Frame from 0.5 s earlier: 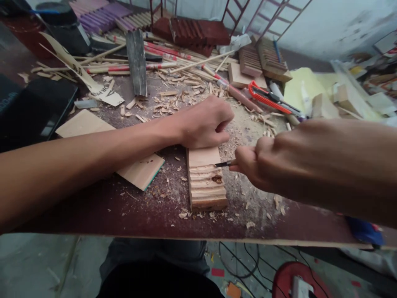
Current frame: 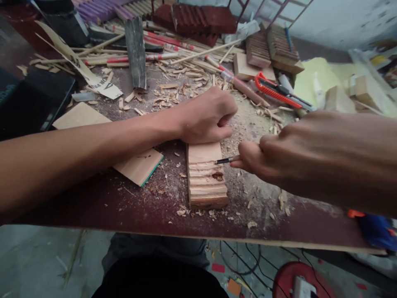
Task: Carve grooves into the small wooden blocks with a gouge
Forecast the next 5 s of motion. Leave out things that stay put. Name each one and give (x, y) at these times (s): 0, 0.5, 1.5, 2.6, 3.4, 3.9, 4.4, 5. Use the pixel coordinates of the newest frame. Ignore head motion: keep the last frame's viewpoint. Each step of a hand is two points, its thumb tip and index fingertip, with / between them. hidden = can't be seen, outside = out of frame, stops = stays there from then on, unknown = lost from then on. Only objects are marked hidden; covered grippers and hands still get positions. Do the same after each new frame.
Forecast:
grooved wooden block with a dark knot: (206, 166) (206, 166) (206, 166) (206, 166) (199, 163) (215, 108) (223, 97) (208, 77)
small metal carving gouge: (231, 160) (230, 161) (224, 162) (223, 162) (296, 68) (283, 61) (310, 44) (240, 94)
left hand: (222, 128)/(216, 130) (223, 128)/(216, 130) (224, 128)/(216, 126) (225, 126)/(216, 125) (194, 173)/(206, 138) (202, 119)/(206, 109) (206, 103)/(212, 99) (221, 80)/(191, 86)
right hand: (241, 156)/(261, 165) (246, 162)/(261, 174) (229, 168)/(250, 168) (226, 165)/(251, 176) (283, 89)/(301, 101) (276, 65)/(285, 95) (297, 52)/(291, 85) (247, 96)/(242, 111)

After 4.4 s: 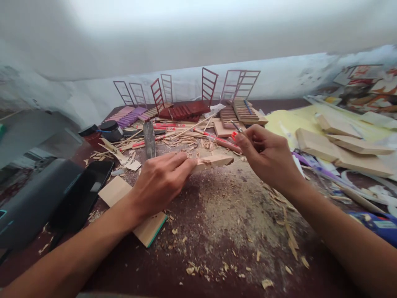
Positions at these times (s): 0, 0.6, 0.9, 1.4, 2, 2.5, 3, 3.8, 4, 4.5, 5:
grooved wooden block with a dark knot: (202, 162) (187, 156) (187, 158) (188, 165) (187, 171) (190, 171) stops
small metal carving gouge: (240, 131) (210, 161) (210, 163) (206, 167) (207, 169) (206, 173) (204, 175) (203, 169) (201, 171) stops
left hand: (190, 170)/(194, 166) (191, 162)/(179, 162) (191, 162)/(178, 160) (197, 168)/(183, 163) (197, 169)/(187, 160) (199, 171)/(189, 163) (201, 174)/(191, 164) (197, 173)/(188, 161) stops
right hand: (234, 136)/(243, 148) (214, 163)/(216, 170) (214, 164)/(217, 170) (210, 168)/(213, 173) (211, 169)/(225, 182) (207, 171)/(218, 185) (205, 172)/(214, 187) (207, 170)/(217, 180) (206, 171)/(215, 180) (207, 173)/(214, 179) (207, 174)/(221, 189)

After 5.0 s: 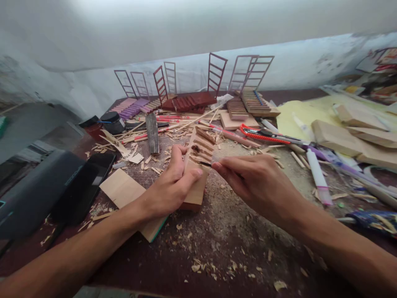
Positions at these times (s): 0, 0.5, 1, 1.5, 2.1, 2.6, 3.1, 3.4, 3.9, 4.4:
grooved wooden block with a dark knot: (197, 165) (198, 165) (198, 166) (200, 158) (199, 151) (199, 152) (194, 156) (192, 161) (196, 161) (195, 159)
small metal carving gouge: (210, 166) (211, 168) (211, 165) (213, 162) (213, 161) (214, 161) (218, 159) (222, 163) (220, 164) (220, 160)
left hand: (205, 166)/(193, 155) (203, 166)/(194, 156) (204, 166)/(196, 156) (208, 168)/(196, 155) (208, 168)/(199, 150) (207, 165)/(196, 151) (197, 154)/(193, 140) (192, 153)/(194, 144) (199, 159)/(196, 148) (205, 159)/(192, 148)
right hand: (216, 167)/(231, 184) (213, 165)/(228, 185) (214, 164)/(230, 184) (215, 161)/(225, 178) (215, 164)/(221, 176) (216, 163)/(225, 178) (222, 157)/(239, 178) (225, 158)/(240, 179) (224, 162)/(245, 179) (225, 158)/(243, 177)

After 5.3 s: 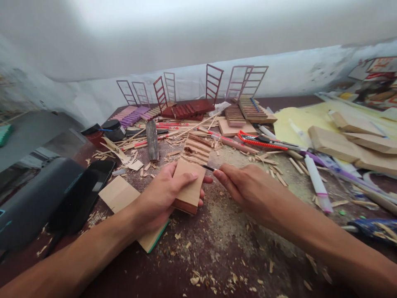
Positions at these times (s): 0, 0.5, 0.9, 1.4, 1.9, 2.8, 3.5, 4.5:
left hand: (202, 172)/(202, 169) (199, 169)/(199, 170) (202, 170)/(199, 169) (206, 175)/(199, 172) (208, 176)/(201, 172) (209, 176)/(200, 173) (202, 172)/(197, 168) (210, 178)/(201, 172)
right hand: (214, 174)/(224, 188) (214, 172)/(224, 188) (213, 173)/(222, 190) (211, 178)/(225, 197) (213, 176)/(230, 197) (211, 174)/(226, 197) (214, 174)/(228, 186) (215, 178)/(230, 194)

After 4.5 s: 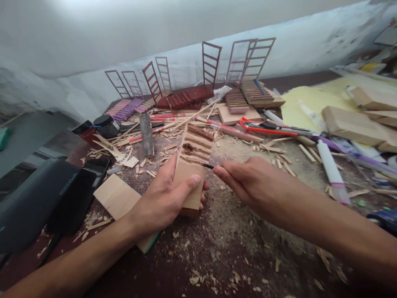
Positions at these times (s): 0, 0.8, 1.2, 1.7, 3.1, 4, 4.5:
grooved wooden block with a dark knot: (192, 167) (188, 156) (189, 160) (190, 163) (195, 167) stops
small metal carving gouge: (213, 168) (215, 157) (214, 161) (214, 164) (210, 167) stops
left hand: (207, 173)/(198, 167) (198, 166)/(195, 157) (201, 165)/(197, 162) (200, 168)/(197, 162) (206, 174)/(201, 169) (207, 176)/(203, 171) (209, 177)/(204, 172)
right hand: (213, 172)/(231, 188) (215, 164)/(229, 175) (216, 168)/(229, 178) (215, 172)/(223, 183) (213, 174)/(226, 188) (215, 177)/(228, 187) (210, 173)/(223, 184)

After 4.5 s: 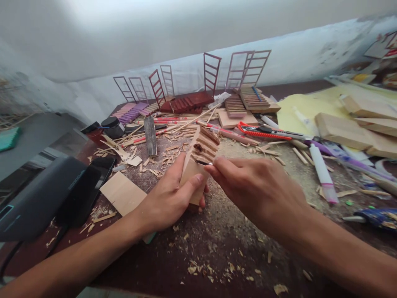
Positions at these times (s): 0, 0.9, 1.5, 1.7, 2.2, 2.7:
grooved wooden block with a dark knot: (198, 165) (197, 163) (187, 160) (194, 164) (191, 161) (189, 158)
small metal carving gouge: (207, 165) (209, 152) (223, 157) (226, 147) (215, 156) (216, 158)
left hand: (208, 174)/(204, 170) (210, 169)/(205, 168) (195, 162)/(195, 155) (192, 157)/(206, 162) (188, 155)/(198, 163) (198, 164)/(196, 155)
right hand: (209, 171)/(221, 182) (204, 161)/(211, 169) (208, 165)/(213, 168) (216, 156)/(231, 171) (215, 163)/(228, 177) (214, 163)/(229, 175)

